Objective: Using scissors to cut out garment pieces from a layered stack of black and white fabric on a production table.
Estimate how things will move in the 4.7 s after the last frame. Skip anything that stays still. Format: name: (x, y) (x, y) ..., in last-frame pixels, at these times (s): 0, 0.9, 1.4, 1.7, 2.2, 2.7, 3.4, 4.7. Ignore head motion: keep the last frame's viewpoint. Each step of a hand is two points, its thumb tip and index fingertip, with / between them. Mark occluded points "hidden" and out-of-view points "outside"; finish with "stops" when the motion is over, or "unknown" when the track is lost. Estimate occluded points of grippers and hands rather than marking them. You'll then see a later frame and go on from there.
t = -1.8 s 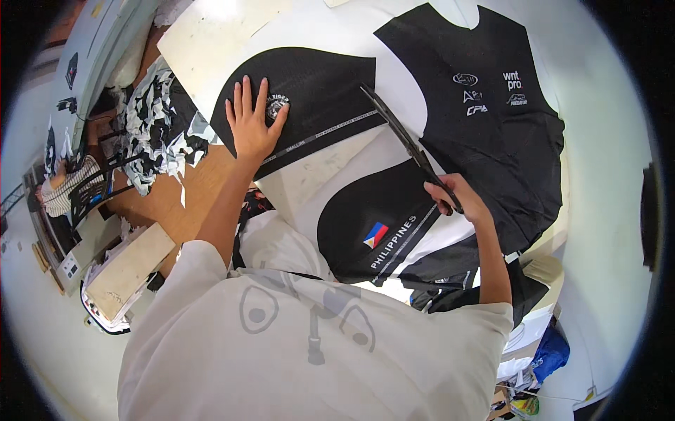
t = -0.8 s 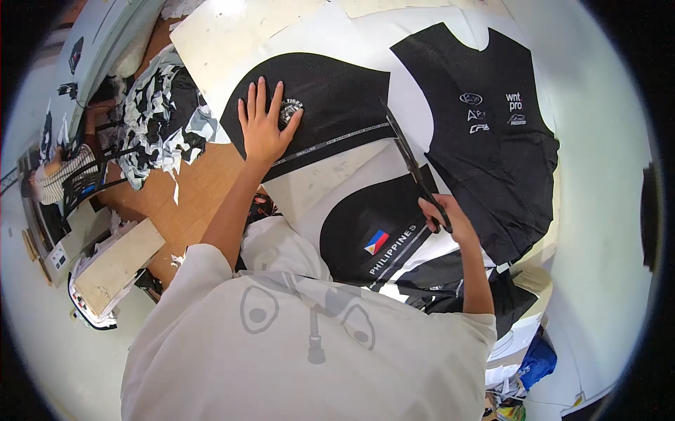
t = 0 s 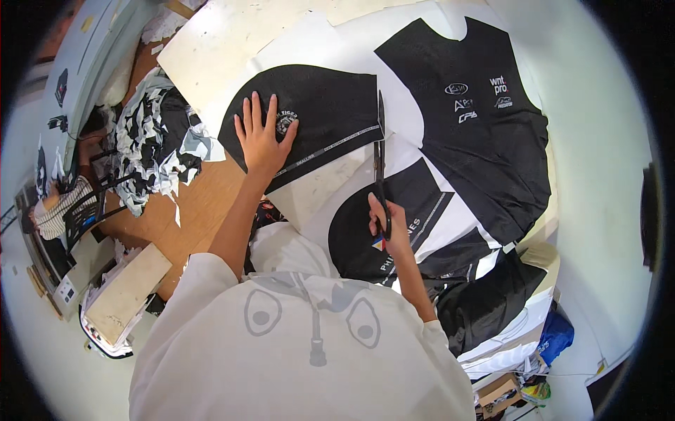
large black scissors: (380, 174) (375, 172) (377, 172) (380, 159) (380, 151) (386, 145) (394, 136) (398, 220)
black sleeve piece with round tiger logo: (304, 120) (304, 120) (304, 120) (304, 120) (304, 120) (304, 120) (304, 120) (175, 110)
right hand: (370, 196)/(373, 216) (364, 193)/(365, 212) (364, 195)/(369, 216) (368, 181)/(372, 202) (371, 170)/(375, 193) unknown

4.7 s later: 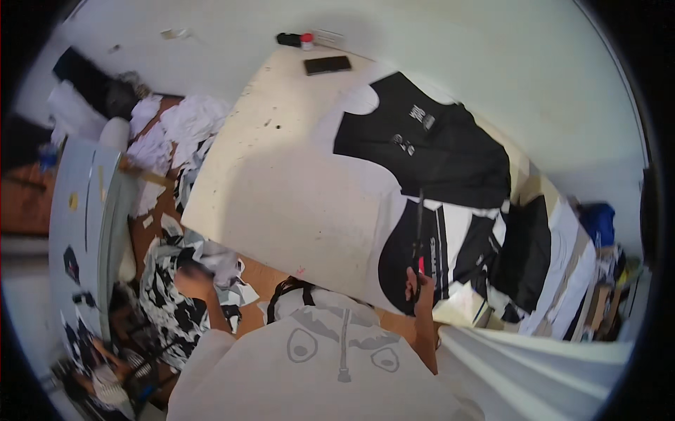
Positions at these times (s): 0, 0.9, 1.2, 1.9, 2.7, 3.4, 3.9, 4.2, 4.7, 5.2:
large black scissors: (419, 250) (420, 340) (439, 318) (448, 279) (568, 225) (495, 284) (464, 307) (441, 317) (393, 300) (326, 349)
black sleeve piece with Philippines flag: (411, 258) (411, 258) (411, 258) (423, 217) (428, 137) (365, 189) (348, 216) stops
large black and white printed fabric sheet: (461, 200) (461, 200) (461, 200) (451, 191) (471, 154) (446, 174) (434, 186) (424, 249) stops
left hand: (189, 270)/(178, 269) (362, 169)/(363, 144) (310, 220)/(316, 191) (374, 169)/(374, 168) (364, 36)/(361, 39) (286, 194)/(282, 192) (275, 215)/(269, 205) (301, 237)/(300, 212) (296, 254)/(296, 221) (307, 249)/(309, 222)
right hand: (408, 268)/(410, 282) (399, 341)/(389, 349) (416, 323)/(410, 329) (414, 291)/(421, 287) (540, 227)/(541, 232) (467, 298)/(472, 293) (439, 323)/(443, 322) (422, 330)/(425, 326) (367, 318)/(372, 314) (309, 366)/(310, 370)

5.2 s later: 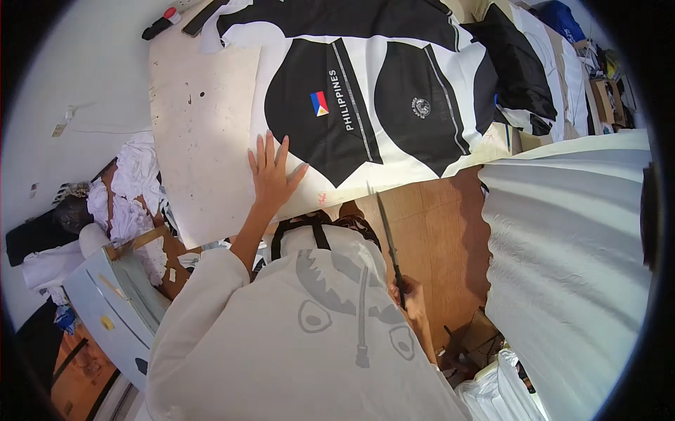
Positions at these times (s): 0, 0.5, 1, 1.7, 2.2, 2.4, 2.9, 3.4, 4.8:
large black scissors: (393, 256) (395, 244) (399, 217) (396, 220) (395, 209) (392, 202) (392, 195) (390, 194) (379, 149)
left hand: (304, 167)/(286, 139) (300, 167)/(281, 140) (342, 184)/(335, 148) (364, 207)/(378, 180) (365, 209)/(378, 182) (364, 210)/(378, 183) stops
right hand: (389, 284)/(393, 287) (390, 273)/(391, 279) (397, 245)/(399, 253) (391, 248)/(400, 257) (390, 235)/(397, 246) (387, 229)/(395, 242) (387, 220)/(396, 234) (386, 218)/(394, 233) (376, 173)/(381, 192)

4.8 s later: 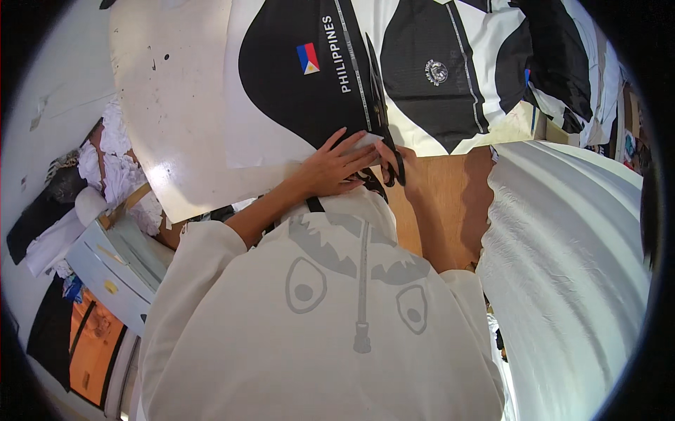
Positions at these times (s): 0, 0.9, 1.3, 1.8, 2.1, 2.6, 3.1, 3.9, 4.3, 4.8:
large black scissors: (382, 114) (372, 85) (370, 65) (365, 48) (365, 47) (362, 35) (360, 30) (410, 12) outside outside
left hand: (361, 183)/(377, 159) (361, 184)/(376, 156) (362, 184)/(374, 157) (362, 184)/(372, 156) (362, 182)/(373, 155) (361, 183)/(372, 155) (361, 181)/(372, 154) (312, 85)/(262, 58) (303, 92)/(251, 60) (305, 95)/(252, 61)
right hand: (376, 144)/(380, 164) (366, 112)/(379, 137) (364, 89)/(375, 116) (356, 71)/(373, 98) (357, 71)/(374, 94) (353, 58)/(373, 82) (350, 55)/(370, 78) (436, 32)/(457, 40) outside outside/(466, 1)

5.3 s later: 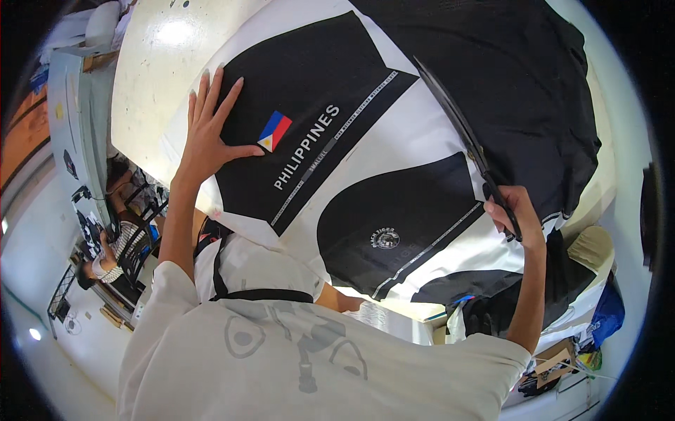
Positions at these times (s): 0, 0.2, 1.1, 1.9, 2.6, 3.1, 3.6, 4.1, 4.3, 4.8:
large black scissors: (477, 155) (471, 144) (468, 139) (455, 126) (444, 110) (437, 97) (429, 87) (394, 40) (396, 40) (387, 155)
black sleeve piece with Philippines flag: (286, 127) (286, 127) (286, 127) (286, 127) (286, 127) (286, 127) (286, 127) (286, 127) (286, 127) (266, 130)
right hand: (481, 203)/(495, 214) (475, 192)/(491, 204) (469, 183)/(486, 198) (451, 170)/(474, 188) (440, 153)/(461, 172) (434, 140)/(454, 159) (433, 134)/(458, 158) (403, 90)/(436, 116) (400, 87)/(433, 114) (376, 201)/(388, 223)

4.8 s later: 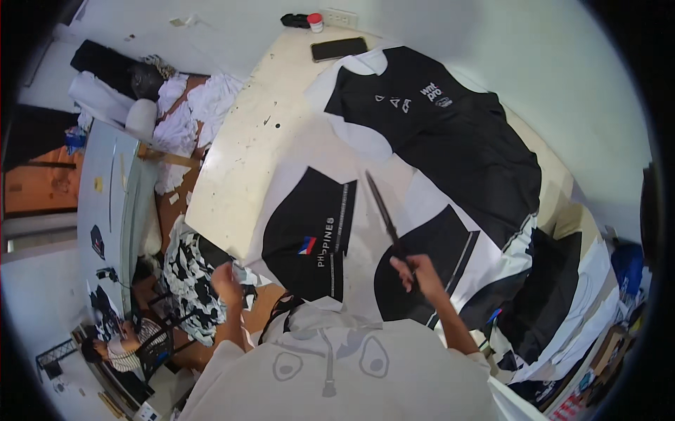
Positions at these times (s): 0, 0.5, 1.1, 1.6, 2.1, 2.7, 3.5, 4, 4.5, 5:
large black scissors: (391, 230) (383, 289) (436, 308) (403, 368) (377, 358) (398, 299) (588, 277) (606, 371) (465, 297) (436, 313)
black sleeve piece with Philippines flag: (307, 237) (293, 244) hidden hidden hidden hidden hidden hidden hidden hidden
large black and white printed fabric sheet: (448, 193) (448, 193) (448, 193) (448, 193) (445, 190) (446, 198) (457, 150) (454, 167) (421, 164) (429, 170)
left hand: (229, 270)/(227, 269) (266, 252)/(261, 247) (366, 182)/(363, 158) (409, 182)/(412, 151) (359, 235)/(375, 202) (336, 264)/(336, 260) (298, 57)/(300, 54) (105, 175)/(106, 164) (255, 219)/(255, 213) (289, 224)/(287, 201)
right hand: (391, 261)/(402, 276) (376, 323)/(389, 329) (416, 328)/(417, 331) (377, 374)/(373, 375) (349, 362)/(347, 361) (364, 304)/(376, 311) (555, 289)/(563, 287) (589, 346)/(582, 342) (443, 311)/(449, 309) (418, 338)/(433, 337)

